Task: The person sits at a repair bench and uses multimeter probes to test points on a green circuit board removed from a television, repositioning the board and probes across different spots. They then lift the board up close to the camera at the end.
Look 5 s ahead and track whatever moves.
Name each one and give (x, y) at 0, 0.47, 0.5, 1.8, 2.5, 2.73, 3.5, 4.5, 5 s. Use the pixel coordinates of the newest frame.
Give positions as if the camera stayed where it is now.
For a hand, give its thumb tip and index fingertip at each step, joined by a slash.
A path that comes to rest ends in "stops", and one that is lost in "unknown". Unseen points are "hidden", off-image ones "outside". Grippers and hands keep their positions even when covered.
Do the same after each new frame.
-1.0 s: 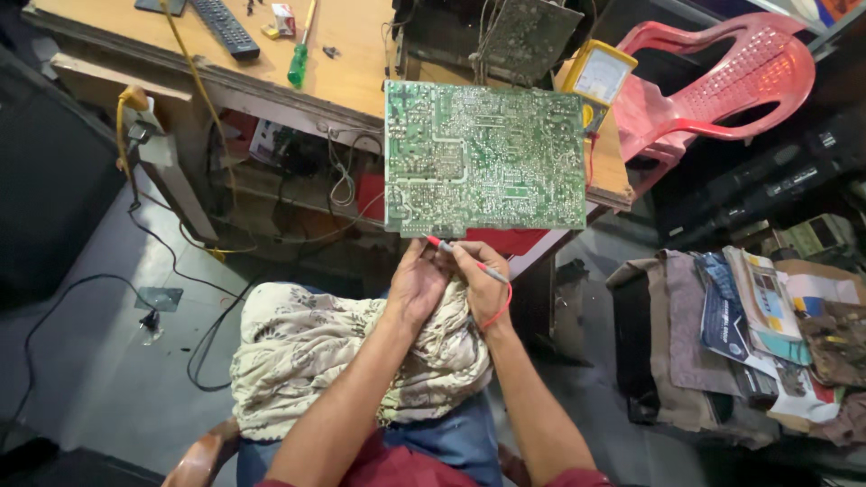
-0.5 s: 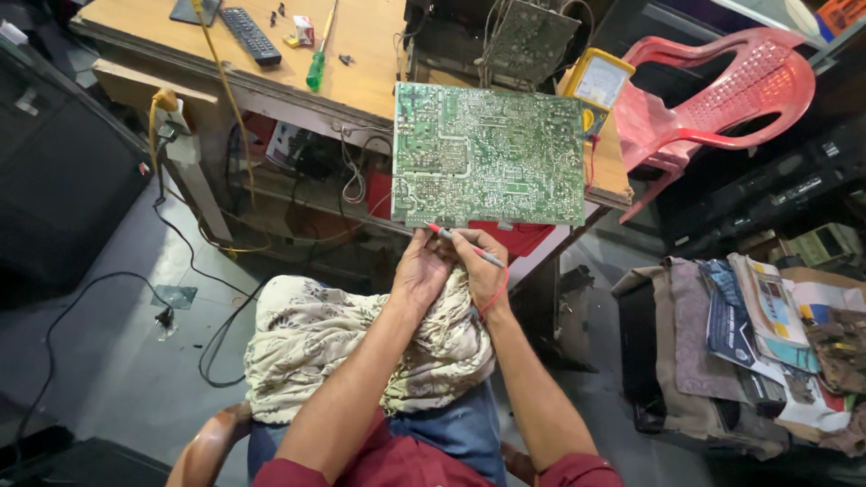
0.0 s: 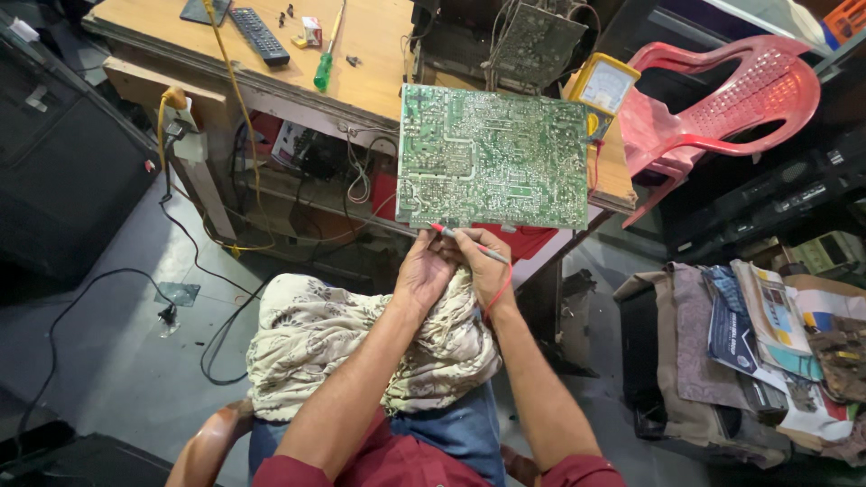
red-tipped grey multimeter probe: (472, 245) (470, 249) (468, 251) (438, 272) (433, 274) (434, 274) (434, 273) (461, 258) (465, 249)
left hand: (425, 213)/(440, 214) (426, 216)/(442, 217) (426, 216)/(441, 218) (433, 222)/(453, 231) (436, 225)/(455, 221) (435, 223)/(453, 221) (433, 227)/(454, 222) (433, 225)/(446, 228) (426, 222)/(442, 225)
right hand: (461, 236)/(454, 232) (457, 240)/(451, 238) (456, 241)/(450, 239) (427, 261)/(436, 241) (423, 272)/(433, 242) (425, 271)/(435, 242) (426, 269)/(434, 243) (448, 253)/(444, 240) (452, 246)/(444, 237)

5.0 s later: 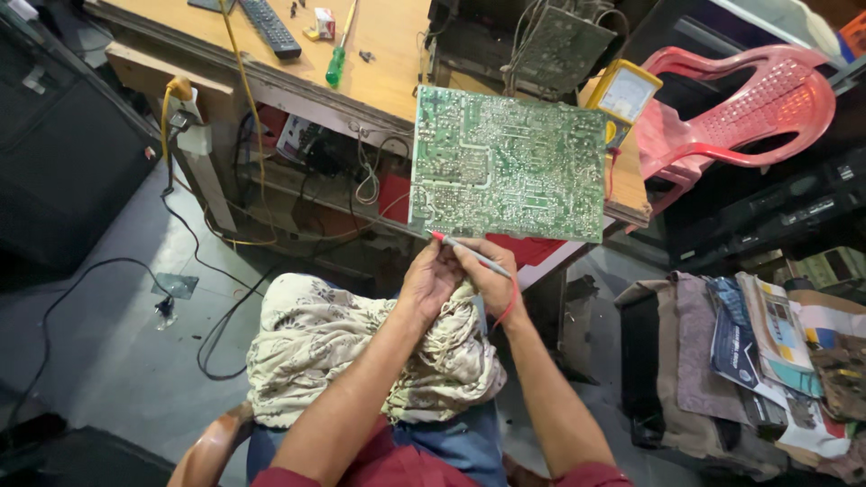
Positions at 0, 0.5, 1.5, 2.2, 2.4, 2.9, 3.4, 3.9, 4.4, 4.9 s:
green circuit board: (507, 166) (498, 163) (484, 172) (484, 179) (485, 183) (478, 193) (476, 200) (491, 196) (492, 198) (482, 206)
red-tipped grey multimeter probe: (475, 256) (539, 287) (531, 346) hidden hidden hidden (553, 305) (569, 301) (565, 307) (563, 313)
cream patterned cloth: (371, 350) (371, 350) (400, 338) (390, 327) (392, 323) (381, 326) stops
left hand: (435, 226)/(452, 230) (418, 216)/(442, 211) (389, 233)/(410, 231) (396, 242)/(417, 238) (399, 247)/(419, 244) (390, 255)/(405, 252) (391, 261)/(395, 263) (394, 255)/(400, 255) (230, 162)/(217, 151) (187, 140)/(166, 92)
right hand: (462, 252)/(454, 242) (531, 281)/(528, 266) (522, 326)/(518, 323) (528, 252)/(518, 240) (544, 249)/(534, 237) (525, 269)/(519, 261) (539, 288)/(539, 279) (556, 283)/(556, 273) (553, 288)/(553, 277) (552, 294)/(549, 282)

